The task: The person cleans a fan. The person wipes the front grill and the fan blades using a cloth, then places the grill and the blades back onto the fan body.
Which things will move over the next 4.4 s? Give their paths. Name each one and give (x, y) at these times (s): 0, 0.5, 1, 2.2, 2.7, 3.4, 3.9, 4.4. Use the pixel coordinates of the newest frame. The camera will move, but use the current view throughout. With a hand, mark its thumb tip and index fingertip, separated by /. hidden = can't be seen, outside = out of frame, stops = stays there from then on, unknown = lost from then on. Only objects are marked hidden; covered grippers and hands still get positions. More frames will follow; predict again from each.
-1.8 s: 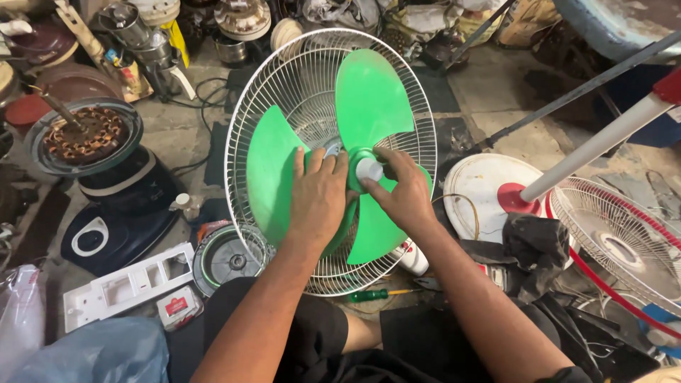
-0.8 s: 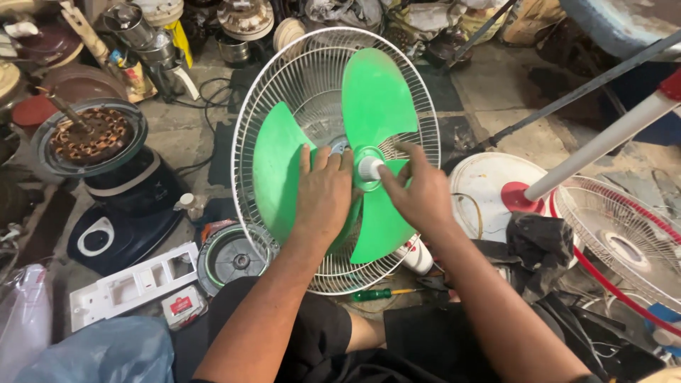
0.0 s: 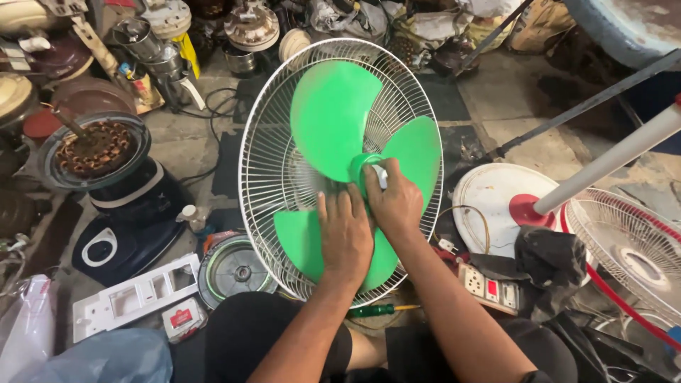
green three-blade fan propeller: (367, 173) (370, 175) (366, 182) (376, 189) (376, 188) (369, 186) stops
white ribbed blade knob: (379, 176) (380, 178) (373, 180) (383, 190) stops
dark cleaning cloth: (545, 262) (545, 262) (545, 262) (548, 261) (501, 210) (480, 238) (477, 216) (468, 212)
left hand: (366, 211)/(352, 184) (358, 187)/(350, 180) (350, 161)/(344, 166) (365, 185)/(351, 186) (390, 202)/(353, 189) stops
right hand: (366, 168)/(381, 165) (367, 169)/(381, 169) (362, 183)/(372, 170) (484, 276)/(483, 265) (430, 181)/(434, 172) (422, 160)/(428, 160) (431, 154)/(436, 153) (418, 165)/(418, 159)

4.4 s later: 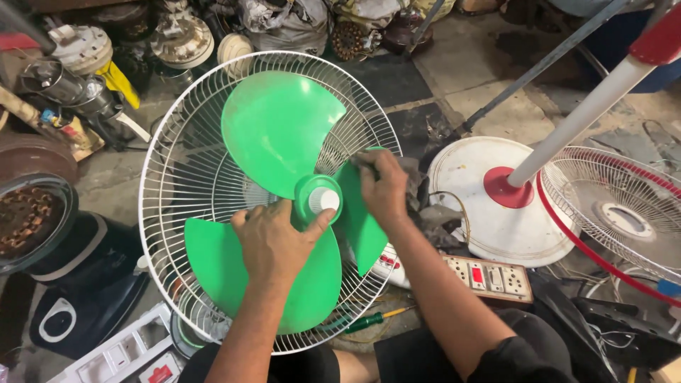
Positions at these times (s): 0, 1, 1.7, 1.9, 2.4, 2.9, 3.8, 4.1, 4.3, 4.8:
dark cleaning cloth: (428, 207) (435, 214) (430, 224) (428, 218) (429, 207) (390, 165) (395, 181) (388, 162) (393, 189) (390, 180)
right hand: (368, 165)/(366, 158) (384, 149)/(386, 144) (375, 165)/(370, 157) (390, 158)/(387, 153) (383, 173)/(381, 164) (395, 168)/(392, 162) (401, 190)/(403, 183) (392, 166)/(394, 158) (394, 193)/(394, 186) (394, 185)/(397, 180)

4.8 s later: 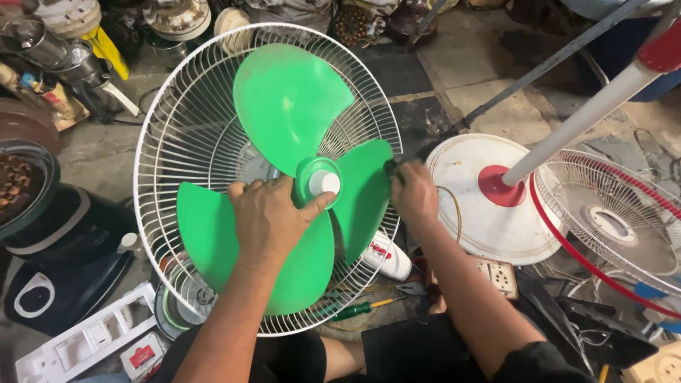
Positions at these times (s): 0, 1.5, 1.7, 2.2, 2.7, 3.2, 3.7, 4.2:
fan body with white wire rear grill: (268, 179) (271, 176) (270, 177) (274, 170) (281, 170) (280, 173) (278, 170) (275, 167)
green three-blade fan propeller: (317, 182) (318, 179) (318, 180) (318, 177) (321, 176) (319, 178) (316, 172) (316, 167)
white ribbed blade knob: (325, 184) (326, 181) (325, 183) (325, 179) (329, 177) (327, 178) (323, 173) (324, 168)
dark cleaning cloth: (392, 168) (396, 177) (395, 136) (412, 210) (394, 221) (393, 224) (391, 236) (381, 264)
left hand: (334, 199)/(293, 189) (335, 194)/(295, 186) (334, 197)/(293, 189) (328, 188)/(295, 190) (310, 185)/(297, 182) (318, 199)/(294, 183) (319, 195)/(294, 184) (318, 187)/(295, 185)
right hand: (394, 174)/(396, 169) (394, 176)/(393, 168) (397, 145)/(397, 140) (365, 205)/(367, 202) (342, 163)/(342, 152) (335, 160)/(339, 153) (340, 177)/(340, 164) (335, 197)/(330, 191)

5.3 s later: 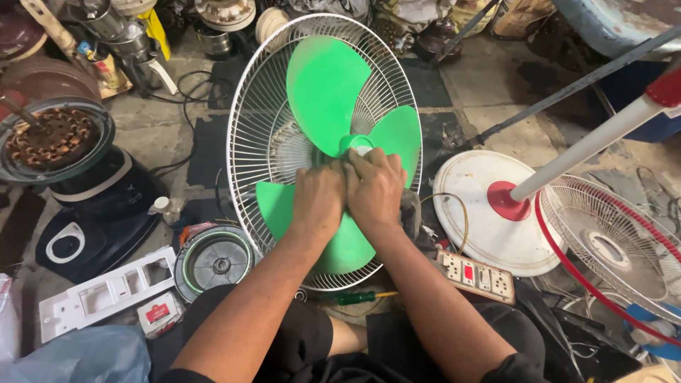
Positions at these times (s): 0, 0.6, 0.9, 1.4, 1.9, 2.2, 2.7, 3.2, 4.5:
fan body with white wire rear grill: (325, 151) (326, 151) (326, 152) (324, 152) (329, 154) (327, 157) (330, 151) (334, 161) (353, 118)
green three-blade fan propeller: (355, 156) (360, 157) (361, 159) (354, 154) (356, 162) (358, 164) (363, 160) (364, 164) (363, 139)
white ribbed blade knob: (363, 153) hidden hidden hidden hidden (366, 165) (369, 161) (371, 164) (369, 143)
dark cleaning cloth: (411, 213) (410, 212) (412, 209) (396, 217) (403, 224) (406, 208) (423, 216) (411, 256) (490, 275)
left hand: (337, 178)/(337, 174) (333, 178)/(337, 176) (334, 178)/(337, 176) (331, 178)/(335, 177) (332, 178)/(336, 178) (330, 179)/(334, 173) (335, 173)/(336, 170) (343, 177)/(339, 165) (243, 90)/(245, 82)
right hand: (348, 169)/(348, 152) (366, 137)/(375, 142) (355, 148)/(362, 148) (344, 131)/(348, 129) (356, 181)/(351, 176) (421, 155)/(422, 148) (379, 179)/(382, 166) (408, 234)/(406, 226) (410, 208)/(412, 194)

